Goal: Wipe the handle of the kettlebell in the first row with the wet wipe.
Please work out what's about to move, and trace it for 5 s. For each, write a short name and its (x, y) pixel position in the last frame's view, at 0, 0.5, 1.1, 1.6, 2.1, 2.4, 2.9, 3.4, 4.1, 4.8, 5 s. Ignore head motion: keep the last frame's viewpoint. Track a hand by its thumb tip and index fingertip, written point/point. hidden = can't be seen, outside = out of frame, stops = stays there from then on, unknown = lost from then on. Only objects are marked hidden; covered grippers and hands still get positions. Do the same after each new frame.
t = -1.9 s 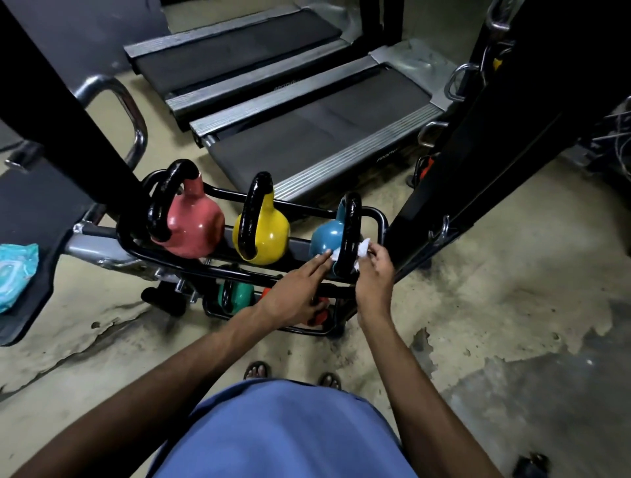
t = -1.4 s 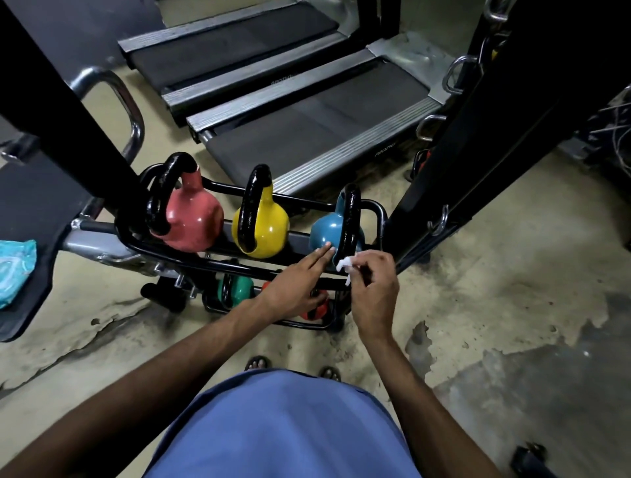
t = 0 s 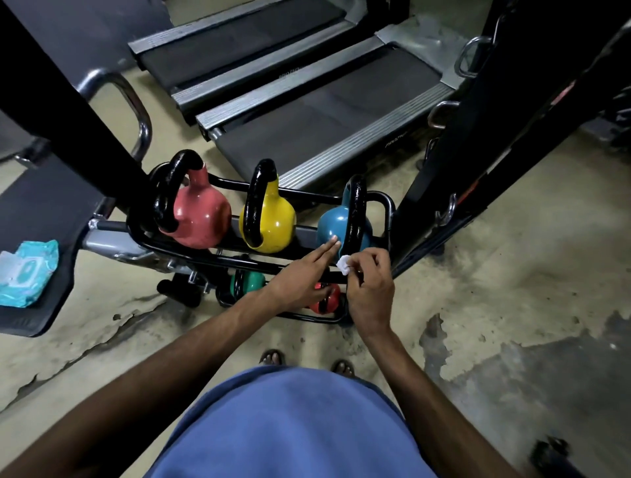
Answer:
white wet wipe: (344, 264) (342, 233) (362, 248) (326, 249) (337, 264) (349, 266) (368, 250) (373, 240) (330, 234) (362, 253) (357, 279)
left hand: (333, 287)/(338, 239) (335, 286)/(336, 239) (336, 287)/(338, 238) (331, 286)/(332, 252) (332, 288)/(339, 242) (331, 286)/(337, 238) (332, 289)/(339, 240) (332, 288)/(339, 239) (329, 289)/(337, 242) (335, 287)/(338, 239) (340, 297)/(333, 260)
right hand: (356, 267)/(353, 264) (363, 227)/(354, 221) (361, 248)/(365, 239) (337, 246)/(341, 245) (345, 258)/(343, 252) (363, 267)/(357, 260) (371, 259)/(373, 239) (365, 244)/(368, 234) (346, 230)/(345, 229) (365, 243)/(355, 253) (362, 275)/(357, 276)

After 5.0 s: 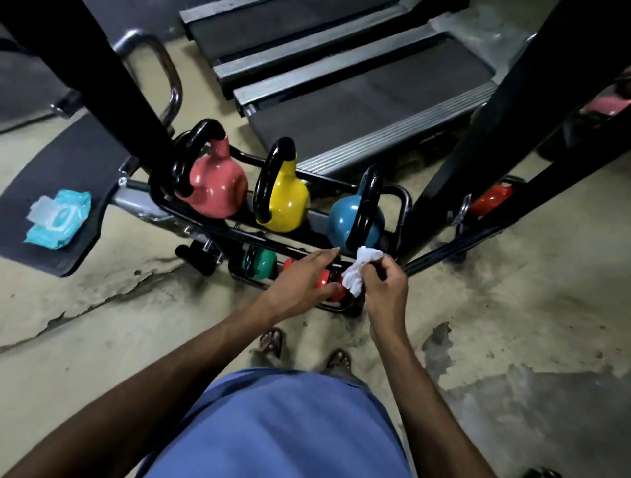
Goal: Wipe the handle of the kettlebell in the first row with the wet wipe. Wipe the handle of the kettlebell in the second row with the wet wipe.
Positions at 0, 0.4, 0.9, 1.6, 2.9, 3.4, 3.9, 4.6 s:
white wet wipe: (359, 269) (289, 291) (197, 286) (219, 274) (252, 270) (255, 271) (257, 263) (258, 256)
left hand: (339, 284)/(338, 247) (293, 289)/(295, 291) (180, 280)/(186, 282) (217, 272)/(226, 275) (244, 265)/(242, 267) (251, 270)/(251, 268) (255, 258)/(262, 259) (244, 255)/(249, 248)
right hand: (364, 266)/(359, 265) (295, 289)/(299, 295) (207, 290)/(206, 285) (223, 275)/(231, 255) (262, 260)/(258, 261) (258, 263)/(261, 260) (262, 274)/(259, 263) (260, 257)/(257, 251)

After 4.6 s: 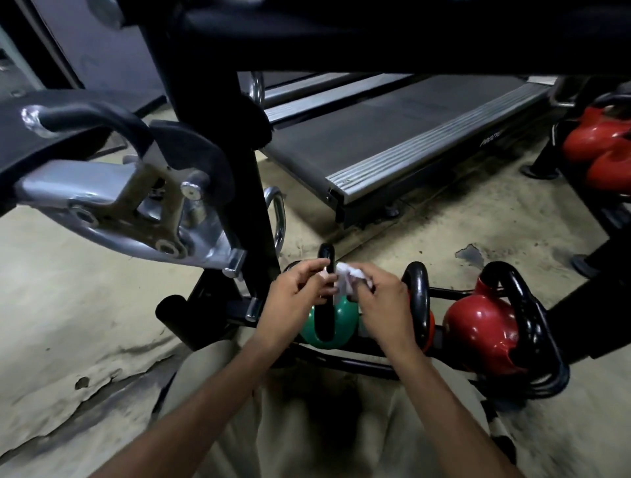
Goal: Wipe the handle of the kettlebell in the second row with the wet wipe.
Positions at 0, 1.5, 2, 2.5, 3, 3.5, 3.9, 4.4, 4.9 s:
white wet wipe: (347, 277) hidden hidden (339, 258) (334, 261) (329, 265) (328, 267) (326, 270) (325, 264)
left hand: (322, 273)/(328, 259) (329, 321)/(332, 265) (329, 323)/(335, 267) (327, 326)/(332, 269) (327, 325)/(331, 270) (329, 324)/(332, 267) (315, 334)/(329, 292) (305, 338)/(327, 299) (306, 337)/(327, 300)
right hand: (353, 277)/(345, 265) (319, 240)/(323, 243) (336, 262)/(323, 268) (336, 257)/(333, 258) (314, 250)/(319, 250) (336, 261)/(329, 263) (312, 255)/(314, 255) (330, 272)/(326, 269) (330, 264)/(326, 266)

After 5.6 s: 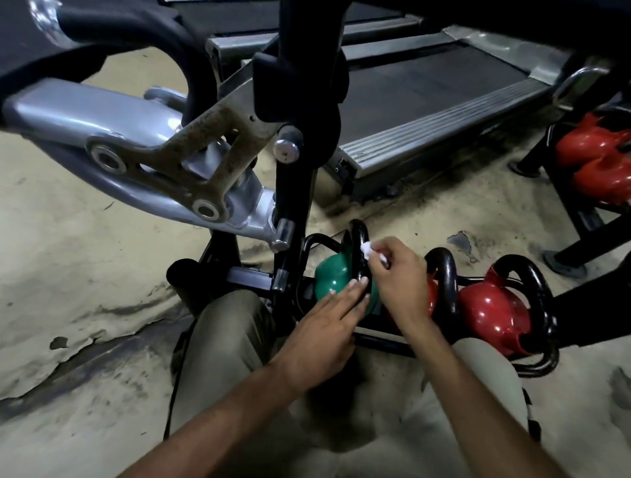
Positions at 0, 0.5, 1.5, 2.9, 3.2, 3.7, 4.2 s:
white wet wipe: (369, 250) (348, 253) (351, 249) (347, 241) (344, 281) (366, 278) hidden
left hand: (349, 335)/(370, 290) (347, 336)/(369, 291) (346, 352)/(366, 307) (347, 360)/(363, 317) (345, 362)/(363, 321) (339, 369)/(362, 321) (336, 372)/(354, 330)
right hand: (372, 248)/(370, 252) (367, 261)/(355, 257) (373, 249)/(363, 251) (370, 248)/(357, 249) (372, 293)/(354, 285) (373, 291)/(367, 270) (348, 305)/(358, 303)

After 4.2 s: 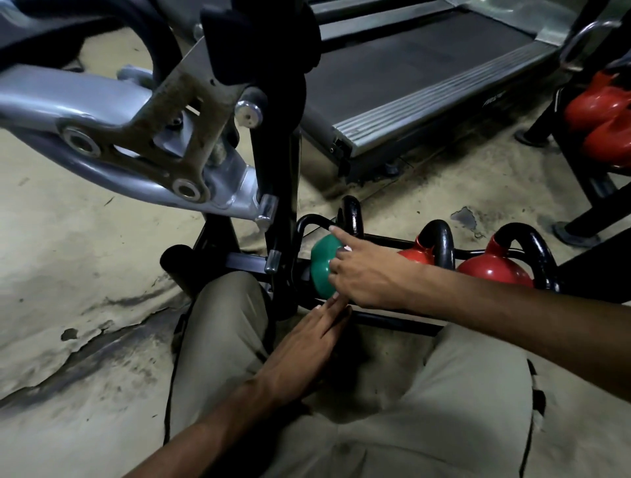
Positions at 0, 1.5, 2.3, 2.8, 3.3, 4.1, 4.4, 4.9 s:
white wet wipe: hidden hidden (364, 277) (334, 274) (360, 277) (364, 275) (334, 274) (340, 290)
left hand: (332, 348)/(348, 305) (323, 316)/(332, 271) stops
right hand: (340, 281)/(351, 279) (335, 277)/(340, 266) (367, 281)/(367, 278) (356, 269)/(338, 260) (358, 285)/(354, 275) (364, 278)/(365, 266) (346, 284)/(341, 270) (348, 289)/(347, 286)

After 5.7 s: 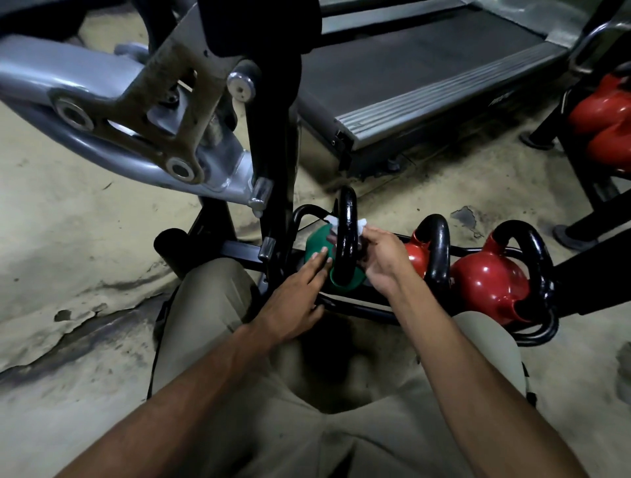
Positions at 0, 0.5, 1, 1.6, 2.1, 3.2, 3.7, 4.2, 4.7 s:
white wet wipe: (347, 225) (358, 259) (358, 236) (357, 212) hidden (394, 249) (445, 205) (444, 217) (443, 229)
left hand: (321, 303)/(329, 254) (341, 318)/(330, 264) (345, 321)/(351, 268) (340, 304)/(349, 264) (335, 291)/(352, 241) (387, 264)/(387, 221) (442, 292)/(457, 244) (440, 290)/(456, 243) (436, 294)/(457, 241)
right hand: (362, 233)/(344, 232) (362, 258)/(354, 258) (335, 223)/(335, 219) (359, 214)/(347, 216) (333, 196)/(338, 195) (397, 237)/(387, 245) (442, 201)/(445, 208) (425, 225)/(419, 222) (435, 208)/(434, 222)

